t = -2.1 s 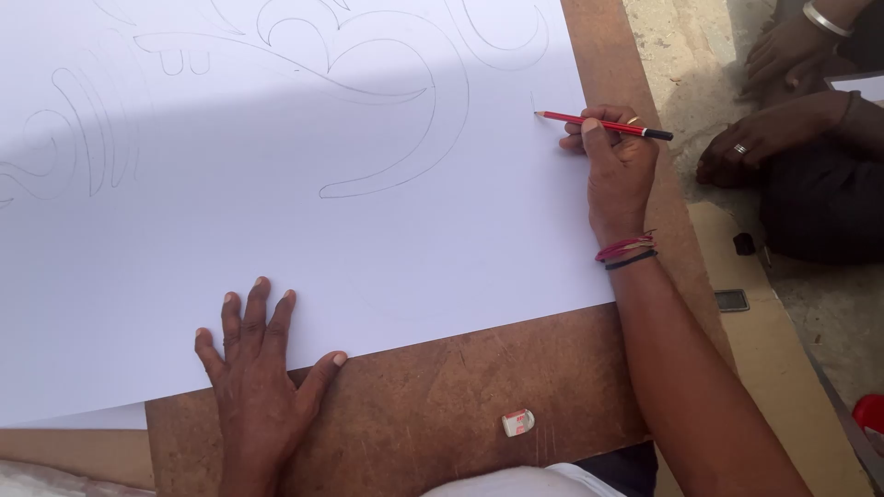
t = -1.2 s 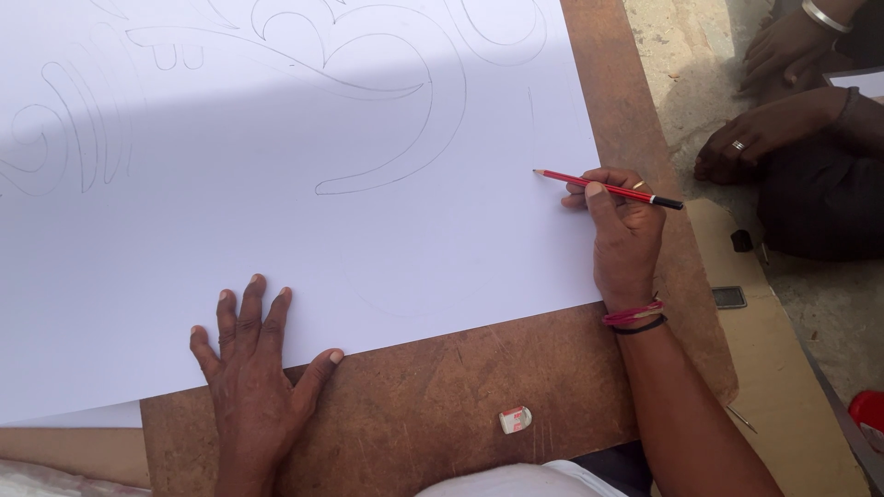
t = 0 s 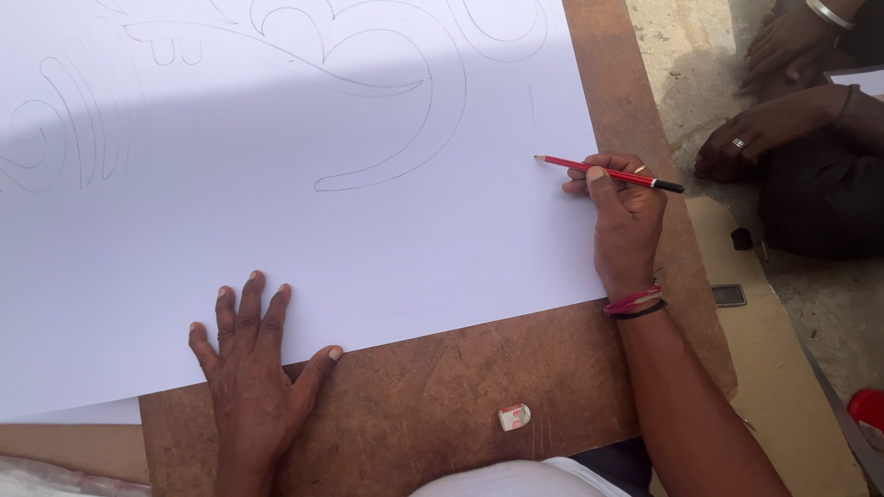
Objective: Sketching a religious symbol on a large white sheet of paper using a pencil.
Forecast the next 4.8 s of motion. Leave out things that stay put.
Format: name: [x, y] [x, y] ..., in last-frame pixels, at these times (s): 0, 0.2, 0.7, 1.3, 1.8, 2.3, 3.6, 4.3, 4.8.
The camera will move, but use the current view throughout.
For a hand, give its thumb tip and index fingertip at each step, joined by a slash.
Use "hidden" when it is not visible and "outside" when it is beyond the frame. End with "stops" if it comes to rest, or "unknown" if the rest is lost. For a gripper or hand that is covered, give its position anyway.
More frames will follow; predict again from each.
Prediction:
red pencil with black end: [610, 174] [613, 187] [610, 228] [599, 273] [586, 297] [564, 310] [493, 331] [453, 321] [435, 305]
right hand: [595, 169]/[588, 165] [596, 183]/[590, 178] [591, 223]/[585, 217] [582, 271]/[573, 260] [568, 294]/[559, 284] [550, 311]/[540, 298] [478, 335]/[466, 323] [439, 325]/[428, 315] [421, 310]/[411, 301]

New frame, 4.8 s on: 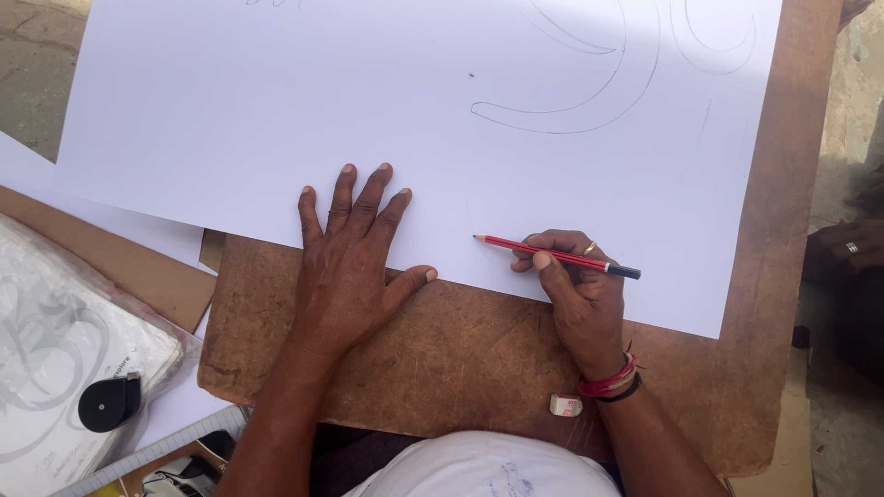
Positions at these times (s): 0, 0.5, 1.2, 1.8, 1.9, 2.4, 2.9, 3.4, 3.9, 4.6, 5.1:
red pencil with black end: [557, 255] [588, 203] [577, 213] [573, 200] [573, 200] [571, 210] [574, 201] [576, 196] [588, 186] [603, 179] [642, 271]
large white sheet with pencil sketch: [421, 79] [440, 81] [536, 44] [549, 48] [549, 48] [549, 48] [549, 48] [549, 48] [549, 48] [570, 27] [628, 22]
left hand: [433, 275]/[400, 196] [318, 236]/[234, 180] [371, 134]/[333, 76] [376, 128]/[340, 76] [376, 127]/[340, 75] [376, 127]/[343, 75] [378, 127]/[343, 76] [379, 127]/[345, 74] [377, 126]/[345, 76] [399, 131]/[325, 86] outside
right hand: [542, 255]/[532, 244] [582, 201]/[565, 194] [568, 211]/[552, 204] [558, 200]/[547, 193] [557, 200]/[546, 192] [554, 209]/[542, 204] [558, 200]/[547, 193] [561, 195]/[550, 188] [573, 182]/[560, 174] [593, 178]/[585, 152] [616, 276]/[618, 250]

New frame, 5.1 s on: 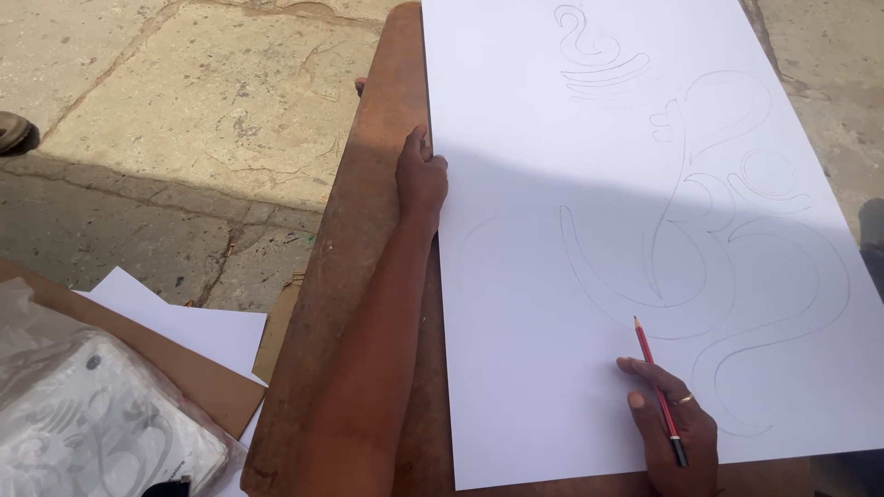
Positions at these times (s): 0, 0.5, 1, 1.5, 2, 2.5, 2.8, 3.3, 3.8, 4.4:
red pencil with black end: [660, 391] [661, 394] [695, 398] [729, 370] [748, 300] [737, 302] [734, 302] [736, 300] [722, 299] [706, 300]
large white sheet with pencil sketch: [615, 173] [612, 180] [566, 158] [507, 139] [526, 192] stops
left hand: [438, 162]/[421, 128] [441, 165]/[427, 129] [427, 186]/[417, 156] [487, 344]/[476, 306] [518, 381]/[509, 332] [521, 386]/[508, 334] stops
right hand: [635, 395]/[634, 368] [636, 395]/[636, 367] [666, 398]/[666, 367] [703, 369]/[702, 340] [744, 290]/[732, 285] [726, 293]/[720, 287] [723, 293]/[717, 287] [725, 292]/[720, 285] [711, 292]/[703, 286] [694, 293]/[686, 288]

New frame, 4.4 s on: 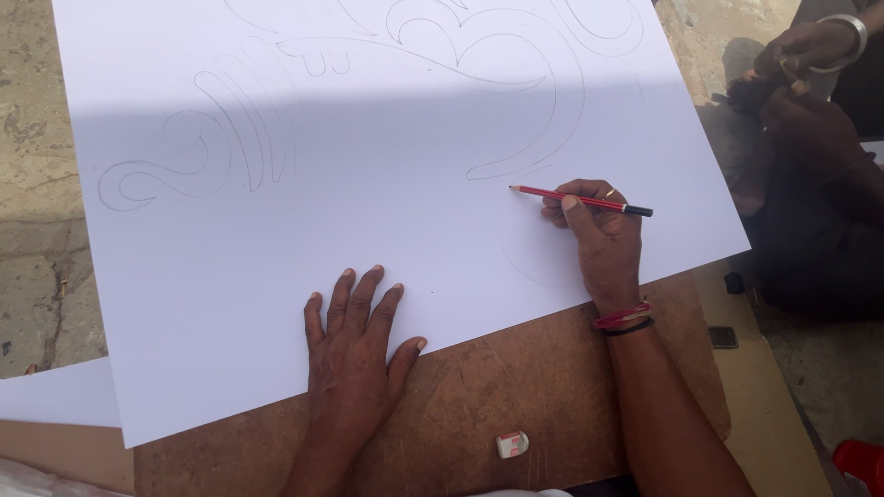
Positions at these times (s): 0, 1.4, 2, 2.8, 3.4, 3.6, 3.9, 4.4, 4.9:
red pencil with black end: [581, 200] [574, 221] [580, 238] [601, 262] [640, 276] [751, 243] [747, 218] [733, 313] [646, 345]
large white sheet with pencil sketch: [370, 124] [370, 124] [370, 124] [370, 124] [370, 124] [370, 124] [389, 117] [390, 95] [366, 84]
left hand: [420, 341]/[393, 291] [421, 339]/[395, 287] [421, 338]/[394, 285] [423, 336]/[397, 284] [423, 335]/[396, 284] [429, 343]/[400, 281] [426, 341]/[405, 279] [299, 263]/[247, 212] [223, 195]/[151, 156]
right hand: [569, 196]/[562, 192] [561, 220]/[554, 215] [567, 238]/[560, 232] [590, 265]/[580, 256] [632, 276]/[622, 269] [719, 236]/[712, 225] [723, 219]/[733, 200] [699, 314]/[702, 297] [613, 360]/[618, 332]

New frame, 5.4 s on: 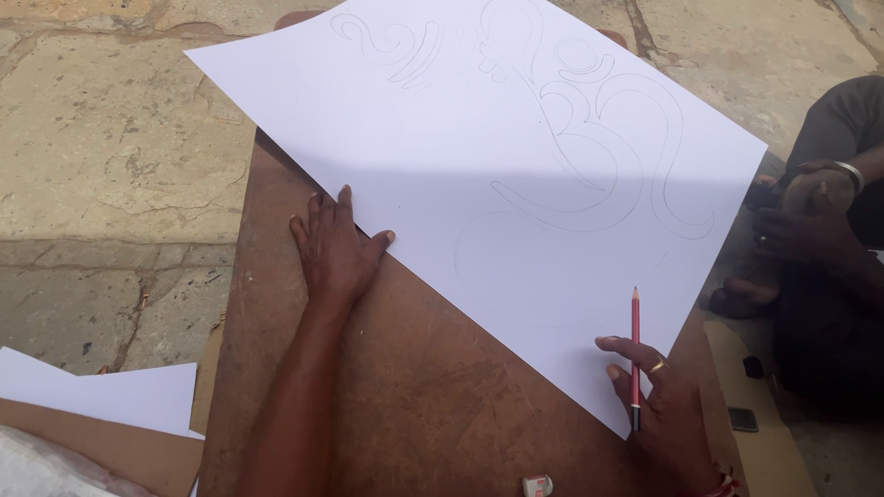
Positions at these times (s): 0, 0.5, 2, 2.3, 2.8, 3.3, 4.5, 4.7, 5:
red pencil with black end: [635, 359] [618, 242] [619, 248] [621, 248] [617, 250] [603, 245] [563, 243] [558, 247] [556, 253]
right hand: [610, 368]/[606, 344] [612, 238]/[603, 234] [610, 241]/[602, 239] [612, 242]/[605, 239] [607, 244]/[600, 241] [593, 240]/[586, 236] [552, 240]/[545, 237] [549, 244]/[540, 241] [547, 249]/[538, 247]

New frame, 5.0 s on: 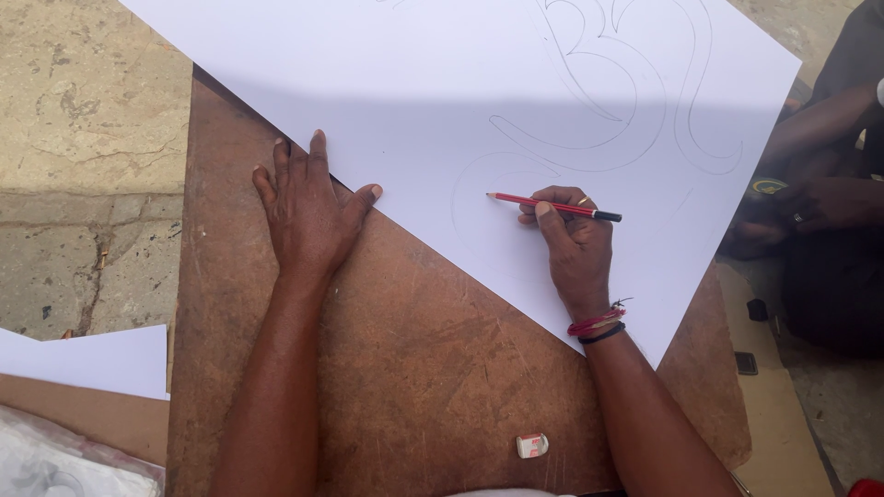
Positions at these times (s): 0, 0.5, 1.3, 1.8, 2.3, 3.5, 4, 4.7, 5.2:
red pencil with black end: [554, 207] [554, 218] [560, 197] [555, 211] [563, 238] [676, 259] [734, 144] [712, 142] [711, 145]
large white sheet with pencil sketch: [486, 81] [486, 81] [486, 81] [486, 81] [486, 81] [450, 57] [404, 32] [404, 43] [404, 43]
left hand: [380, 191]/[312, 139] [378, 189]/[310, 136] [381, 190]/[313, 138] [381, 189]/[313, 138] [382, 189]/[314, 137] [357, 194]/[287, 141] [338, 221]/[262, 184] [340, 223]/[267, 189] [341, 224]/[268, 190]
right hand: [543, 204]/[533, 201] [541, 216]/[531, 212] [549, 194]/[540, 191] [543, 209]/[533, 205] [552, 235]/[543, 230] [668, 253]/[659, 241] [728, 138]/[720, 135] [701, 135]/[694, 132] [703, 139]/[697, 135]

